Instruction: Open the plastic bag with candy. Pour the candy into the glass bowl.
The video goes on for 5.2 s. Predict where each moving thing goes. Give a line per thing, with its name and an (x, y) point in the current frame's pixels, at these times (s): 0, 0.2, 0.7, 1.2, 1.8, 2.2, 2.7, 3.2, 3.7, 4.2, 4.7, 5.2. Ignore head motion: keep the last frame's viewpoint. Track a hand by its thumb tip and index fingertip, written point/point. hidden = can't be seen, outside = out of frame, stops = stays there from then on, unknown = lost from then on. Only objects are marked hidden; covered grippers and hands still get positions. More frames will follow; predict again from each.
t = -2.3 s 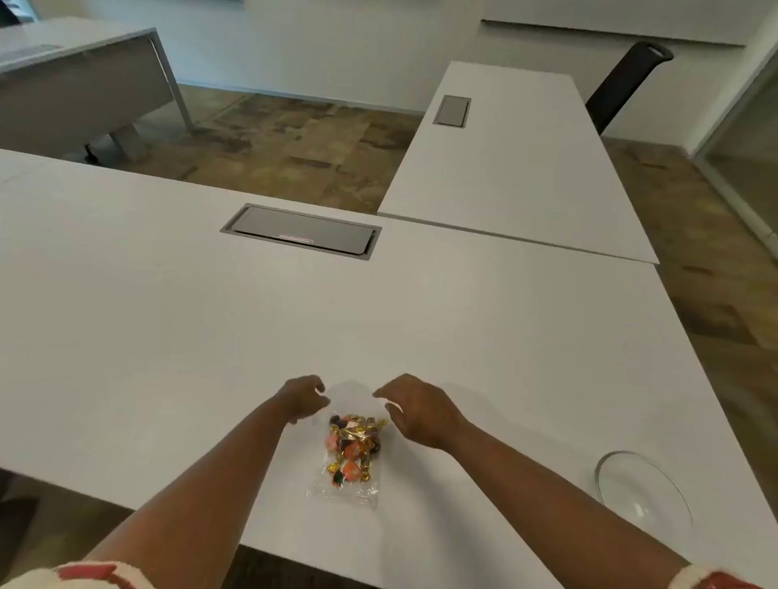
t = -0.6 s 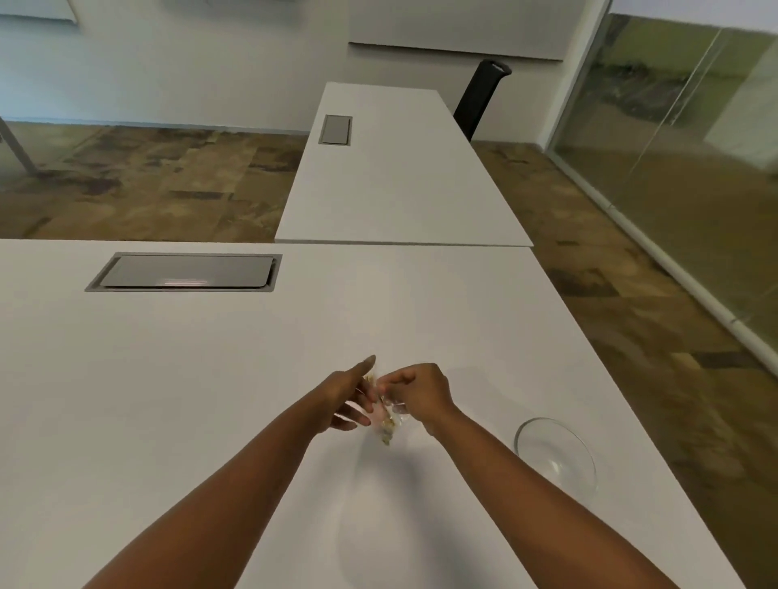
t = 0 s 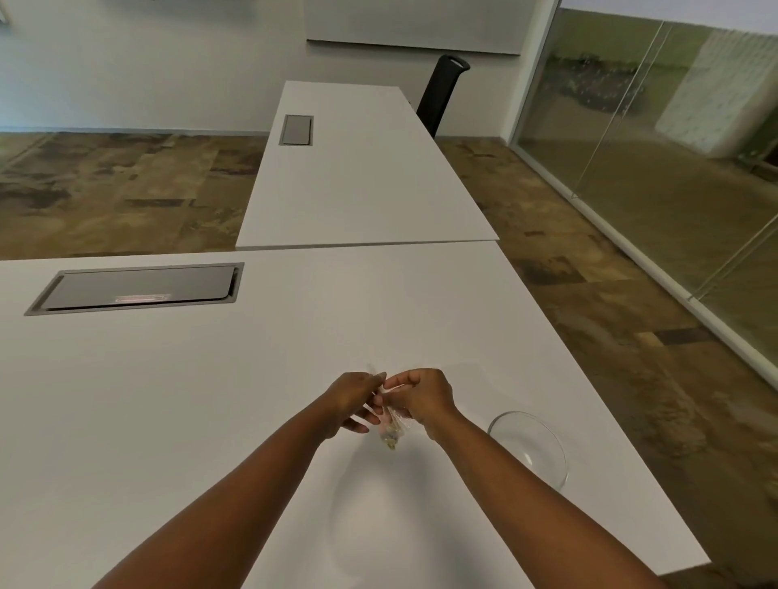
clear plastic bag: (387, 413) (395, 412) (404, 404) (401, 402) (402, 398) (402, 397) (403, 390) (410, 393) (398, 395) (405, 392) (473, 361) (501, 395)
glass bowl: (528, 452) (528, 452) (528, 452) (528, 452) (528, 452) (528, 452) (528, 452) (528, 452) (523, 453) (480, 442) stops
bunch of wrapped candies: (388, 425) (397, 425) (405, 419) (402, 417) (400, 416) (400, 412) (402, 407) (405, 408) (394, 407) (401, 405) (472, 364) (512, 400)
left hand: (384, 370)/(391, 393) (392, 368)/(393, 395) (399, 364)/(397, 389) (395, 365)/(395, 384) (395, 364)/(399, 382) (398, 357)/(397, 381) (393, 355)/(401, 373) (394, 370)/(392, 381) (383, 372)/(380, 379) (388, 368)/(385, 377) (460, 338)/(472, 347) (466, 394)/(476, 369)
right hand: (370, 400)/(383, 390) (377, 400)/(389, 390) (398, 379)/(393, 381) (394, 374)/(390, 378) (396, 354)/(388, 377) (400, 355)/(381, 364) (406, 352)/(422, 373) (430, 366)/(445, 369) (546, 444)/(553, 444) (502, 437)/(505, 441) (494, 362)/(471, 374) (505, 403)/(503, 387)

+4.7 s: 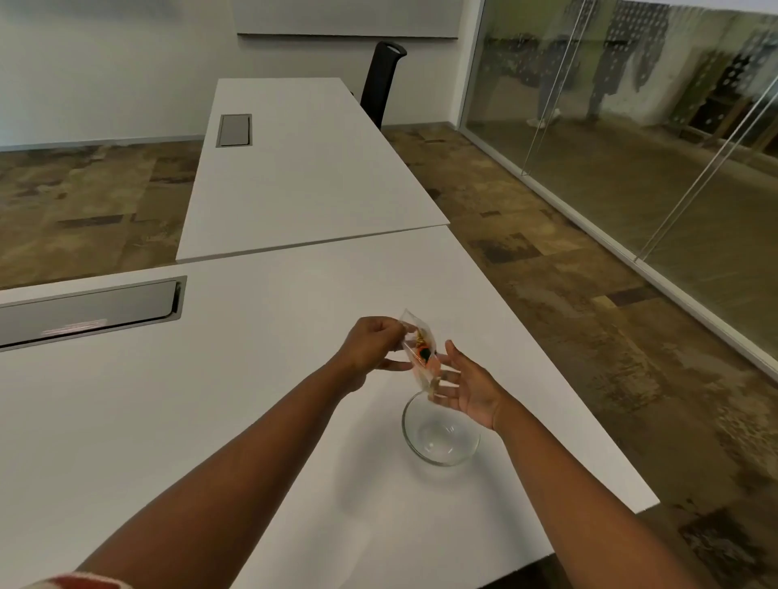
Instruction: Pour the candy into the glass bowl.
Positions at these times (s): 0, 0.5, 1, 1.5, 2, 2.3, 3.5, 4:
clear plastic bag: (419, 349) (452, 378) (448, 392) (444, 396) (439, 400) (439, 398) stops
bunch of wrapped candies: (421, 351) (465, 380) (455, 395) (446, 415) (443, 419) (443, 428) (439, 432) (436, 438)
left hand: (405, 327)/(417, 334) (419, 382)/(426, 355) (414, 395)/(417, 390) (418, 401)/(415, 399) (415, 405)/(416, 399) (414, 409)/(417, 403) (413, 405)/(415, 403) (410, 397)/(417, 396)
right hand: (443, 346)/(423, 361) (459, 384)/(457, 369) (452, 397)/(456, 373) (456, 396)/(452, 379) (451, 390)/(449, 380) (448, 389)/(446, 377) (449, 386)/(447, 378) (450, 380)/(448, 373)

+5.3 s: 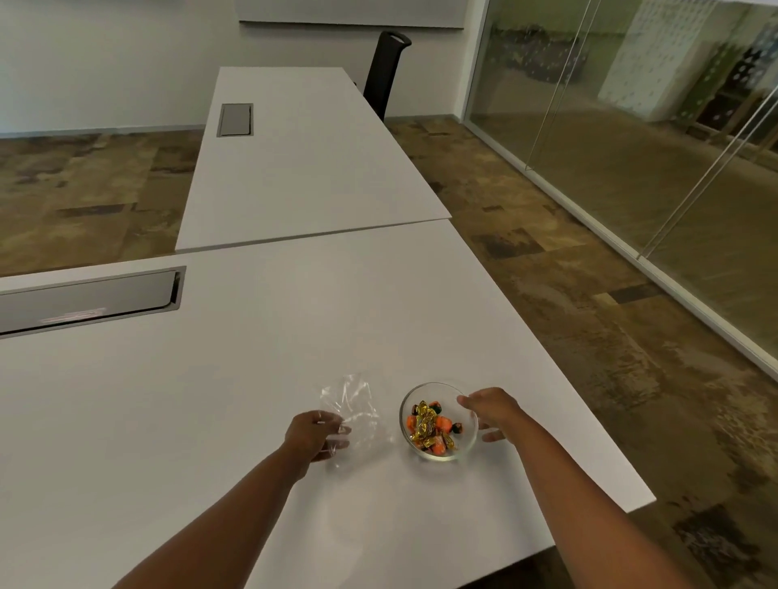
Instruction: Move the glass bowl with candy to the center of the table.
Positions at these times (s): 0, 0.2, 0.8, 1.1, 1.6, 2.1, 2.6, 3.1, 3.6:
clear plastic bag: (354, 415) (361, 448) (360, 460) (364, 463) (364, 463) (364, 463) hidden hidden hidden
glass bowl: (439, 421) (438, 421) (437, 419) (416, 398) (361, 353) (343, 322) (339, 304) stops
bunch of wrapped candies: (433, 427) (431, 428) (430, 426) (409, 406) (357, 361) (341, 330) (337, 312) stops
left hand: (341, 425)/(342, 425) (346, 464)/(348, 459) (341, 463)/(313, 478) (328, 375)/(341, 394) (331, 342)/(344, 347) (317, 314)/(325, 318) (310, 293)/(316, 299) (309, 301)/(315, 305) (308, 302)/(310, 308)
right hand: (459, 400)/(470, 402) (458, 413)/(462, 415) (465, 415)/(447, 413) (440, 388)/(429, 393) (384, 331)/(379, 345) (366, 305)/(360, 311) (363, 292)/(355, 292) (365, 299)/(357, 297) (361, 294)/(359, 292)

